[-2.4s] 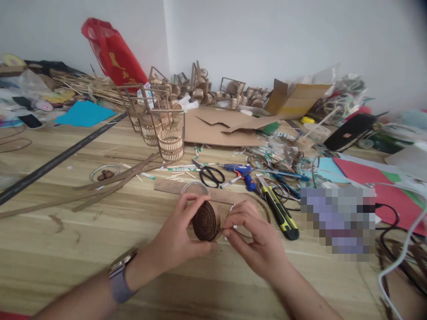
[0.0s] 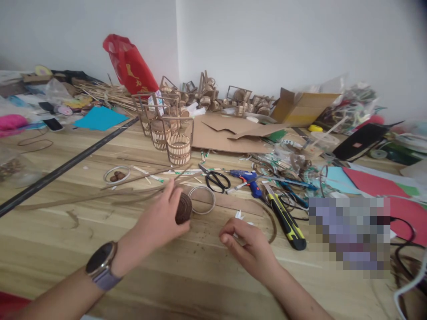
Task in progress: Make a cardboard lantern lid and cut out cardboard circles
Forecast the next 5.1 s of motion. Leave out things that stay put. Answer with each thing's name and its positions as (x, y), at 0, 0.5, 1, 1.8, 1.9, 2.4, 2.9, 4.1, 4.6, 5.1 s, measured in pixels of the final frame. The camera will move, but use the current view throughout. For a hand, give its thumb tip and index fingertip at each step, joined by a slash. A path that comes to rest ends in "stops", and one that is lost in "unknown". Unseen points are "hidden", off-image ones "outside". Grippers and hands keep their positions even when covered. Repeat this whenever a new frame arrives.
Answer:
coiled cardboard disc: (182, 208) (226, 247) (213, 240) (214, 255) (214, 260) (209, 270) (206, 270) (203, 256) (208, 275) (209, 286)
long narrow cardboard strip: (130, 191) (203, 205) (260, 202) (289, 203) (270, 189) (251, 205) (286, 207) (275, 172) (259, 184) (236, 199)
long narrow cardboard strip: (143, 196) (157, 200) stops
left hand: (184, 218)/(182, 194) (219, 260)/(229, 224) (217, 266)/(222, 214) (223, 299)/(231, 242) (220, 311)/(232, 246) (207, 310)/(224, 252) (198, 305)/(221, 247) (202, 305)/(219, 239) outside/(226, 260) outside/(229, 269)
right hand: (219, 231)/(223, 243) (248, 202)/(239, 204) (258, 196)/(251, 196) (229, 216)/(229, 232) (229, 215)/(227, 235) (250, 204)/(242, 218) (298, 187)/(297, 201) (293, 188)/(270, 186) (231, 212)/(226, 224) (228, 214)/(223, 226)

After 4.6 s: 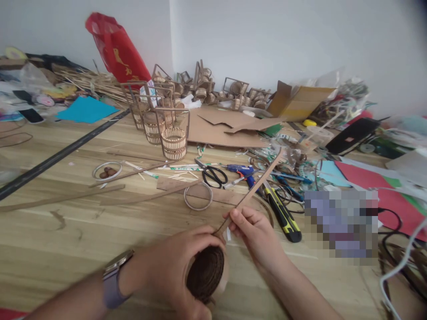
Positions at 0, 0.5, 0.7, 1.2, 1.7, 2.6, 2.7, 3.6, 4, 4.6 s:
coiled cardboard disc: (207, 273) (208, 285) (207, 287) (206, 290) (207, 264) (210, 285) (209, 266) (205, 228) stops
long narrow cardboard strip: (262, 180) (237, 196) (242, 197) (257, 184) (280, 176) (244, 191) (232, 192) (253, 183) (253, 181) (260, 179)
left hand: outside/(225, 257) outside/(228, 266) outside/(229, 268) outside/(234, 281) outside/(226, 252) outside/(234, 259) outside/(231, 246) (213, 255)/(214, 203) stops
right hand: (230, 209)/(225, 220) (227, 211)/(222, 222) (232, 206)/(227, 218) (228, 210)/(227, 225) (239, 205)/(239, 220) (228, 211)/(221, 222) (229, 213)/(225, 222) (227, 232)/(226, 237) (225, 234)/(224, 240) (222, 233)/(224, 239)

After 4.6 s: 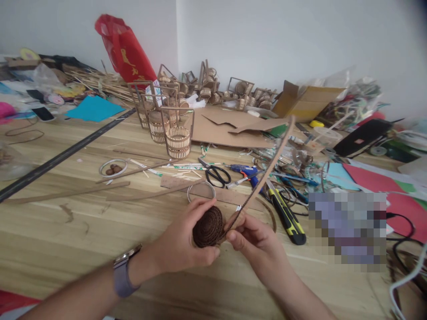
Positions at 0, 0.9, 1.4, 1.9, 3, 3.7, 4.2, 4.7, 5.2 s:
coiled cardboard disc: (209, 228) (205, 227) (210, 232) (209, 218) (210, 223) (210, 247) (210, 234) (212, 233) (218, 213)
long narrow cardboard strip: (264, 179) (257, 174) (254, 178) (258, 186) (246, 186) (232, 199) (237, 197) (236, 199) (246, 192)
left hand: (215, 252)/(218, 202) (211, 241)/(214, 201) (207, 240)/(221, 214) (219, 239)/(211, 192) (213, 238)/(215, 201) (209, 260)/(229, 227) (213, 249)/(222, 216) (215, 258)/(224, 215) (217, 259)/(211, 192)
right hand: (225, 231)/(227, 237) (218, 233)/(224, 231) (213, 230)/(228, 248) (219, 221)/(222, 238) (221, 220)/(228, 240) (223, 234)/(235, 250) (223, 229)/(234, 246) (225, 227)/(236, 243) (231, 211)/(239, 230)

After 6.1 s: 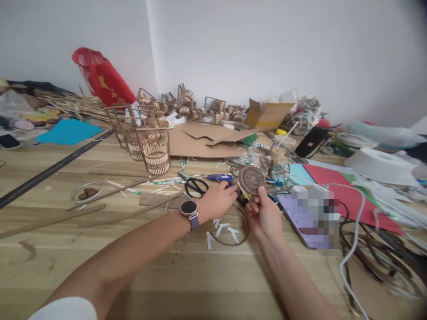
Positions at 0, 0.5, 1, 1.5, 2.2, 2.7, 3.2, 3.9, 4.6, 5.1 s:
coiled cardboard disc: (252, 180) (240, 182) (210, 197) (192, 208) (164, 161) (181, 224) (190, 191) (190, 220) (177, 215) (179, 217)
long narrow cardboard strip: (242, 198) (234, 203) (227, 207) (216, 206) (180, 161) (206, 214) (206, 185) (218, 214) (202, 212) (208, 211)
small cardboard lantern basket with handle: (156, 159) (156, 159) (156, 159) (156, 159) (154, 158) (149, 151) (143, 200) (165, 226) (173, 227) (170, 223)
left hand: (230, 200)/(232, 201) (223, 191)/(228, 190) (216, 211)/(207, 182) (192, 217)/(197, 194) (156, 135)/(160, 129) (143, 107)/(153, 107) (146, 149)/(158, 151) (175, 171)/(180, 177) (164, 211)/(180, 202) (181, 207)/(192, 187)
right hand: (259, 182)/(261, 199) (248, 186)/(250, 202) (214, 206)/(221, 223) (199, 212)/(205, 217) (172, 159)/(170, 163) (186, 229)/(196, 235) (192, 195)/(200, 195) (201, 216)/(215, 240) (186, 211)/(198, 231) (188, 212)/(199, 235)

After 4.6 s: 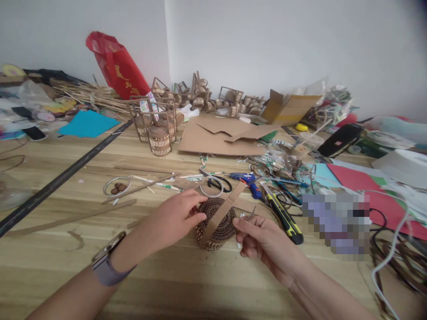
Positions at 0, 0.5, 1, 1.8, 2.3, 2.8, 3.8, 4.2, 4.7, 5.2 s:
coiled cardboard disc: (218, 220) (221, 223) (242, 228) (237, 217) (233, 209) (226, 215) (219, 220) (220, 216) stops
long narrow cardboard strip: (244, 219) (251, 219) (276, 225) (265, 214) (262, 207) (253, 216) (240, 221) (243, 218) (239, 209) (236, 211)
small cardboard lantern basket with handle: (211, 229) (216, 230) (208, 174) (218, 158) stops
left hand: (201, 213)/(214, 205) (233, 218)/(236, 195) (218, 135)/(221, 124) (226, 131)/(230, 126) (228, 129)/(227, 121) (221, 227)/(232, 196) (222, 228)/(226, 203) (225, 227)/(225, 199) (217, 225)/(223, 192) (213, 229)/(226, 200)
right hand: (230, 218)/(239, 236) (234, 219)/(240, 240) (260, 228)/(262, 240) (253, 213)/(249, 225) (249, 207)/(249, 219) (234, 217)/(240, 226) (314, 223)/(306, 216) (236, 217)/(242, 226) (235, 216)/(237, 228) (234, 217)/(233, 225)

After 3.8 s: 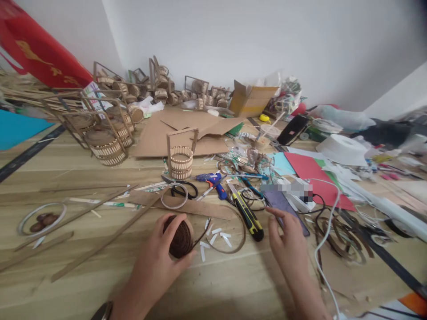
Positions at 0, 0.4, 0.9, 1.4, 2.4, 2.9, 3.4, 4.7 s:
coiled cardboard disc: (179, 237) (177, 235) (181, 232) (180, 231) (179, 233) (169, 228) (161, 227) (178, 259)
long narrow cardboard strip: (202, 234) (202, 233) (198, 222) (196, 224) (188, 226) (184, 227) (177, 228) (194, 272)
thin white tape roll: (174, 196) (174, 196) (174, 196) (174, 196) (174, 196) (174, 196) (174, 196) (177, 211)
long narrow cardboard strip: (115, 236) (115, 236) (115, 236) (115, 236) (115, 236) (115, 236) (115, 236) (129, 232)
left hand: (184, 244)/(185, 217) (186, 245)/(182, 215) (178, 243)/(179, 207) (174, 248)/(185, 214) (181, 244)/(188, 217) (174, 235)/(174, 206) (167, 238)/(166, 207) (176, 283)/(186, 234)
right hand: (271, 218)/(266, 211) (192, 237)/(200, 243) (194, 232)/(196, 246) (193, 233)/(191, 243) (189, 235)/(193, 251) unknown

